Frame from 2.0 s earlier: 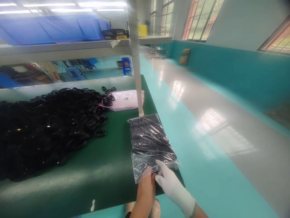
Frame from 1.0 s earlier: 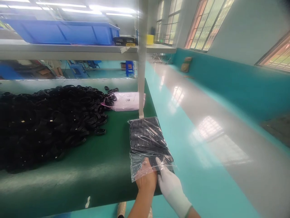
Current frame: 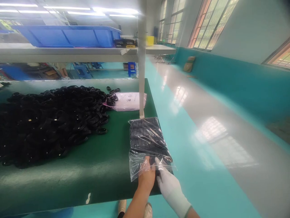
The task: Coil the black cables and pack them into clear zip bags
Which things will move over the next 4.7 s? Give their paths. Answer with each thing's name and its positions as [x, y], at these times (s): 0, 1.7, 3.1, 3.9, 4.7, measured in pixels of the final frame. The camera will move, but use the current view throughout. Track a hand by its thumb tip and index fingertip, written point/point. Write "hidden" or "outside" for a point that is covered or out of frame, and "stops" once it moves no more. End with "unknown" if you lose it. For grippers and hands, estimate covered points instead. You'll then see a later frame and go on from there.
clear zip bag of black cables: [149, 147] [148, 144] [148, 141] [146, 148] [146, 148]
left hand: [153, 164]/[148, 156] [152, 153]/[150, 150] [150, 152]/[152, 149] [125, 201]/[129, 205] [46, 164]/[57, 157]
right hand: [162, 177]/[157, 158] [163, 175]/[170, 157] [154, 172]/[154, 152] [146, 183]/[141, 169] [98, 175]/[103, 172]

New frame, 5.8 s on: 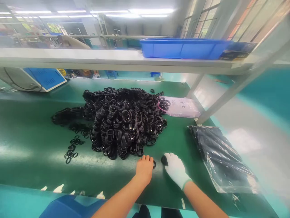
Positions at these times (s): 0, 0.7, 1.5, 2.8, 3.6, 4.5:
stack of coiled black cables: [165, 160] [161, 167] [162, 164] [166, 163] [163, 165] [162, 165]
left hand: [150, 172]/[153, 163] [154, 167]/[152, 160] [151, 170]/[149, 162] [162, 159]/[162, 157] [161, 158]/[158, 164] [154, 132]/[158, 132]
right hand: [168, 167]/[165, 157] [166, 171]/[163, 170] [165, 173]/[162, 156] [166, 169]/[167, 158] [167, 169]/[168, 158] [162, 168]/[168, 158]

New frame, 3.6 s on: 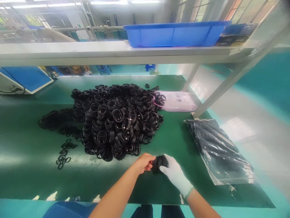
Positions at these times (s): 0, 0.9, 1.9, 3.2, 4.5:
left hand: [157, 156]/[155, 162] [149, 130]/[153, 130] [151, 159]/[150, 164] [155, 180]/[153, 158] [149, 179]/[149, 158]
right hand: [163, 167]/[165, 155] [159, 167]/[165, 155] [156, 170]/[166, 155] [159, 167]/[165, 155] [156, 169]/[165, 155]

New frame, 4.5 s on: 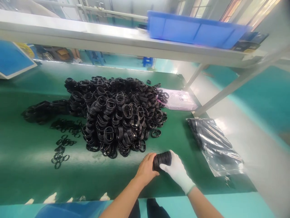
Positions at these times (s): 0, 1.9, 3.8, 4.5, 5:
clear zip bag of black cables: [214, 145] [214, 145] [222, 142] [222, 142] [218, 142]
stack of coiled black cables: [162, 160] [190, 164] [217, 160] [222, 159] [220, 156]
right hand: [164, 164]/[171, 151] [190, 175]/[201, 161] [216, 165]/[228, 154] [223, 174]/[235, 158] [219, 168]/[235, 158]

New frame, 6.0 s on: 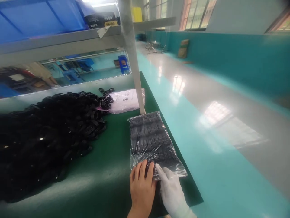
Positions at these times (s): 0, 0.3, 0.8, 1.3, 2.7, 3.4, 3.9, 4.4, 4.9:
left hand: [151, 175]/[153, 163] [150, 172]/[152, 161] [131, 196]/[132, 191] [130, 188]/[133, 195] [150, 169]/[150, 154] [151, 166]/[150, 152] [146, 167]/[148, 152] [129, 186]/[128, 180] [132, 184]/[133, 189]
right hand: [167, 183]/[157, 165] [165, 184]/[157, 168] [159, 201]/[148, 193] [147, 201]/[137, 189] [164, 176]/[157, 160] [162, 175]/[156, 161] [162, 175]/[154, 161] [155, 189]/[146, 180] [146, 187]/[137, 177]

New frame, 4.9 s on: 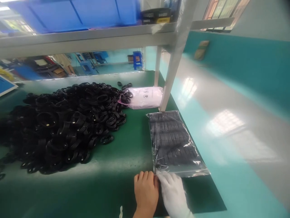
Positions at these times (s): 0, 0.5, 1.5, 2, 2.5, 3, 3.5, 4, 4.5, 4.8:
left hand: [153, 176]/[154, 182] [153, 175]/[155, 181] [160, 166]/[158, 171] [191, 168]/[191, 175] [192, 168]/[190, 176] [195, 168]/[193, 178] [173, 174]/[169, 165] [158, 163]/[155, 168] [164, 168]/[158, 177] [165, 177]/[159, 187]
right hand: [166, 182]/[158, 171] [160, 176]/[154, 167] [206, 161]/[206, 161] [198, 173]/[190, 172] [190, 157]/[188, 166] [192, 157]/[186, 162] [201, 169]/[197, 157] [216, 167]/[210, 167] [202, 159]/[199, 164] [203, 161]/[201, 165]

